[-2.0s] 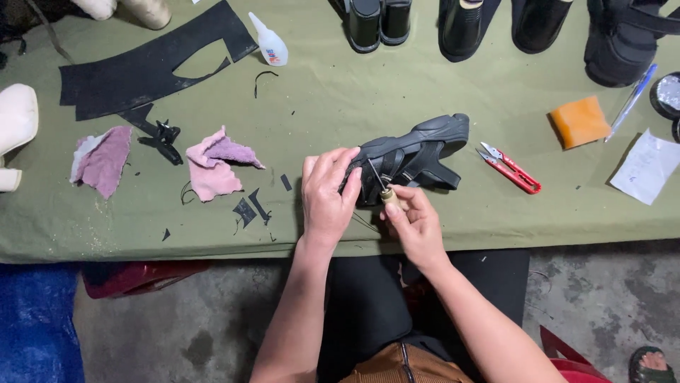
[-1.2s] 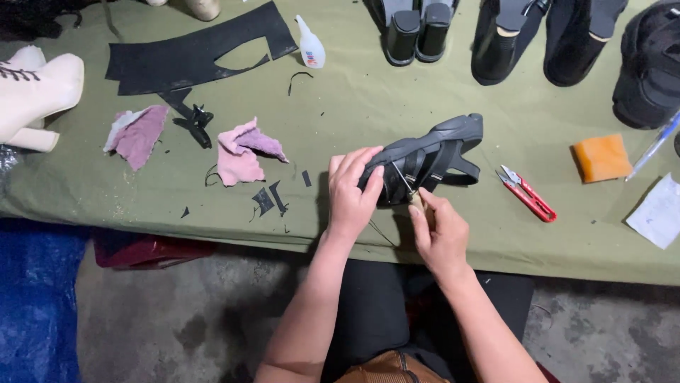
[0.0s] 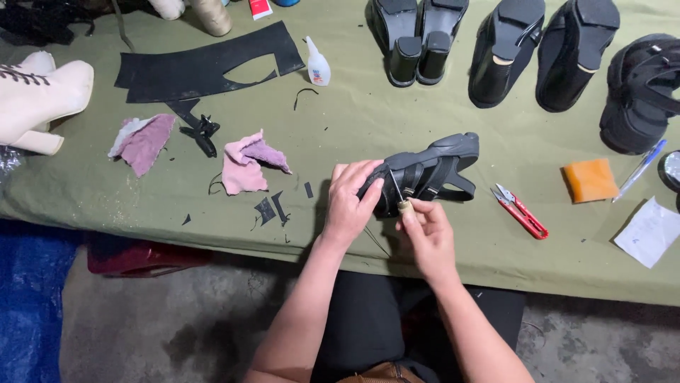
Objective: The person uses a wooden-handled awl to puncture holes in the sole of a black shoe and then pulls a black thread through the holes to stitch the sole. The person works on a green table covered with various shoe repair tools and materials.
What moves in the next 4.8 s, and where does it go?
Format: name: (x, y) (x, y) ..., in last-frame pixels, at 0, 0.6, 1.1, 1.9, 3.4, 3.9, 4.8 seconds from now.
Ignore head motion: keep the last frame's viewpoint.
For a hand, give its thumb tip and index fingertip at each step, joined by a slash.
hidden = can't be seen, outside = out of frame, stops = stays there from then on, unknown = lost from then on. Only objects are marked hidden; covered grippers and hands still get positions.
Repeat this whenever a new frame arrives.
black strappy sandal: (421, 173) (420, 171) (422, 172) (435, 191) (416, 196) (411, 195) (421, 198)
wooden-handled awl: (406, 209) (406, 203) (402, 198) (413, 220) (406, 231) stops
black thread: (376, 240) (376, 240) (376, 240) (376, 240) (461, 256) (455, 232) (458, 253)
left hand: (381, 180)/(382, 161) (381, 181)/(382, 160) (381, 180)/(381, 160) (395, 200)/(398, 182) (419, 310)/(421, 304) (393, 199)/(382, 176) (405, 187)/(404, 187)
right hand: (409, 212)/(411, 198) (407, 210)/(410, 196) (400, 207)/(407, 192) (412, 231)/(421, 216) (443, 203)/(432, 215) (424, 164)/(426, 159) (404, 201)/(407, 177)

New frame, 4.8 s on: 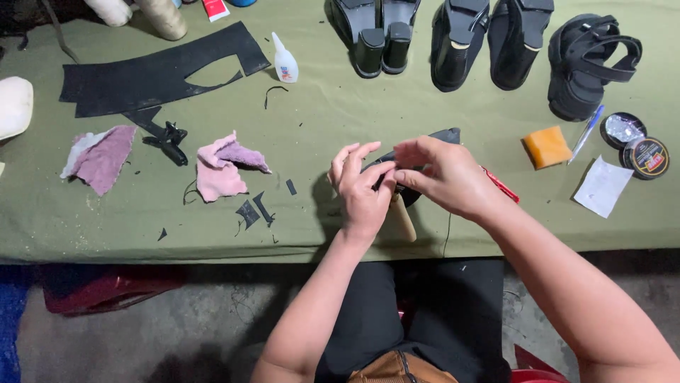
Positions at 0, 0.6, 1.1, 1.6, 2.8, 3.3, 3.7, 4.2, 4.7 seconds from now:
black strappy sandal: (411, 176) (401, 173) (402, 175) (401, 172) (401, 165) (408, 166) (408, 166) (405, 176) (402, 178)
black thread: (448, 226) (443, 213) (437, 213) (435, 213) (436, 245) (432, 234) (429, 226) (426, 219) (428, 218)
left hand: (393, 168)/(393, 167) (389, 174)/(379, 159) (387, 177)/(373, 162) (387, 177)/(364, 163) (386, 177)/(367, 166) (388, 181)/(370, 171) (390, 180)/(374, 167) (387, 179)/(379, 163) (386, 177)/(370, 157)
right hand: (396, 180)/(395, 157) (406, 170)/(406, 169) (394, 151)/(403, 148) (372, 147)/(387, 141) (401, 193)/(402, 191) (396, 197)/(398, 198) (411, 182)/(412, 182) (405, 170)/(408, 172) (401, 167)/(407, 172)

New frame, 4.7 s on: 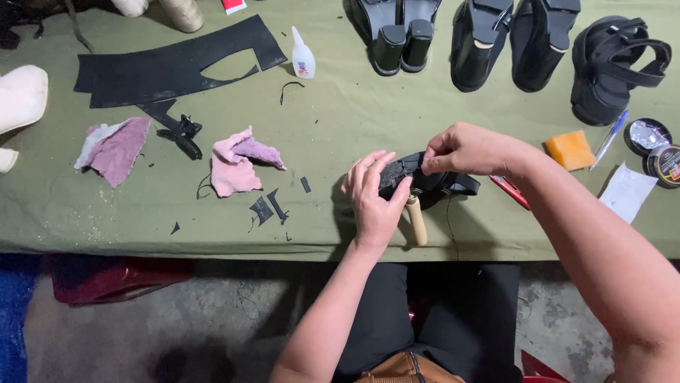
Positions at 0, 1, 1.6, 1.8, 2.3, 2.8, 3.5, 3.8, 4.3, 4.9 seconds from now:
black strappy sandal: (425, 179) (432, 175) (429, 183) (430, 187) (414, 164) (426, 166) (417, 165) stops
black thread: (449, 221) (451, 219) (447, 221) (446, 222) (443, 235) (447, 240) (452, 279) (468, 286) (464, 274) (459, 260)
left hand: (409, 177)/(395, 157) (432, 195)/(409, 163) (428, 202)/(403, 163) (427, 204)/(402, 165) (429, 213)/(411, 188) (415, 207)/(406, 186) (437, 251)/(423, 218) (445, 264)/(444, 235) (445, 287)/(449, 261) (458, 321)/(470, 300)
right hand: (424, 168)/(431, 173) (403, 151)/(421, 151) (393, 156)/(402, 151) (392, 160)/(401, 154) (415, 186)/(418, 185) (436, 202)/(434, 199) (465, 299)/(462, 298) (501, 319)/(499, 319) (519, 307)/(502, 293) (431, 182)/(426, 187)

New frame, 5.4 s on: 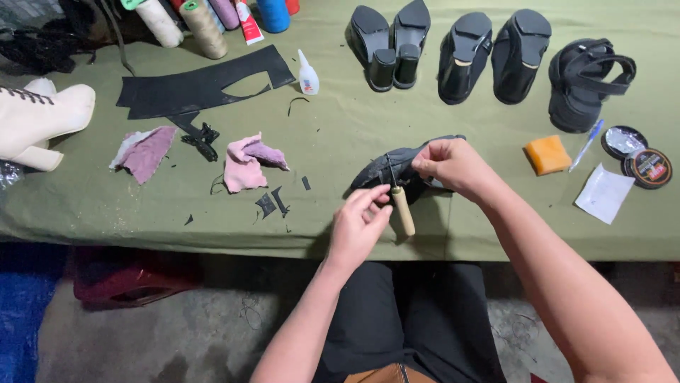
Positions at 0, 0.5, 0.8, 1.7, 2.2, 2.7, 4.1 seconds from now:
black strappy sandal: (406, 168) (410, 170) (415, 175) (420, 188) (419, 166) (420, 170) (420, 172)
black thread: (402, 176) (452, 205) (458, 203) (446, 206) (391, 172) (390, 172) hidden
left hand: (388, 209)/(389, 187) (392, 175)/(396, 155) (389, 173)/(395, 156) (378, 179)/(386, 164) (374, 174)/(378, 165) (392, 180)/(378, 170) (387, 166)/(388, 156)
right hand: (416, 166)/(417, 169) (416, 169)/(418, 170) (404, 153)/(409, 155) (378, 156)/(390, 153) (405, 197)/(406, 196) (365, 269)/(371, 274) (403, 206)/(399, 202)

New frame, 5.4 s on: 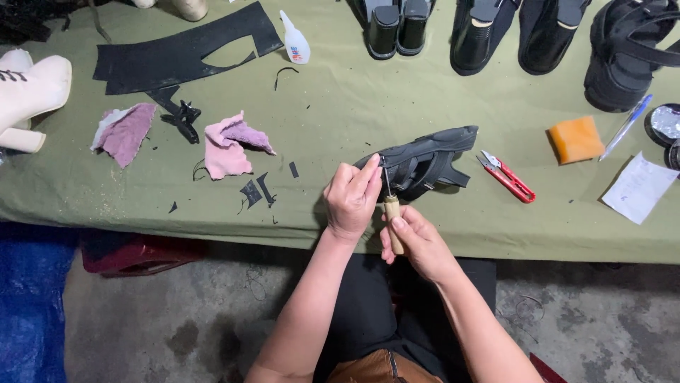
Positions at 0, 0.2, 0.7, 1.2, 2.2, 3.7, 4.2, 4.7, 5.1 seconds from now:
right hand: (395, 219)/(383, 217) (397, 219)/(400, 212) (395, 222)/(387, 218) (389, 221)/(403, 217) (389, 219)/(391, 216) (396, 223)/(400, 218) (392, 224)/(387, 224) (402, 221)/(386, 223) (394, 223)/(405, 218)

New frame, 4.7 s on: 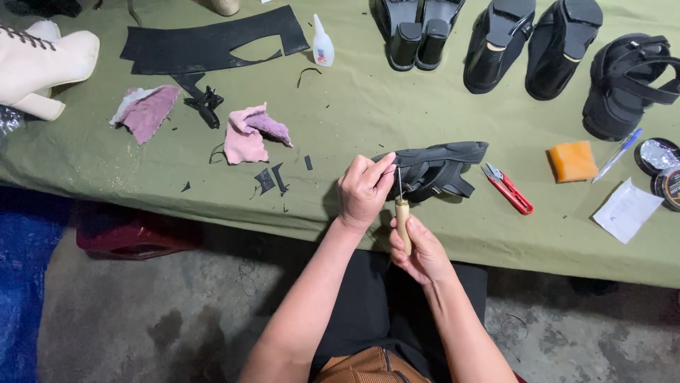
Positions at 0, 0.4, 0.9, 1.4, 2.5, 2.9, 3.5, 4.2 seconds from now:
wooden-handled awl: (403, 215) (407, 210) (402, 215) (406, 213) (416, 210) (419, 209) (421, 203) (438, 199)
right hand: (409, 219)/(393, 220) (401, 221)/(411, 218) (406, 222)/(395, 222) (410, 226)/(402, 225) (427, 212)/(410, 219) (411, 218)/(429, 211) (418, 214)/(430, 206) (439, 211)/(450, 200)

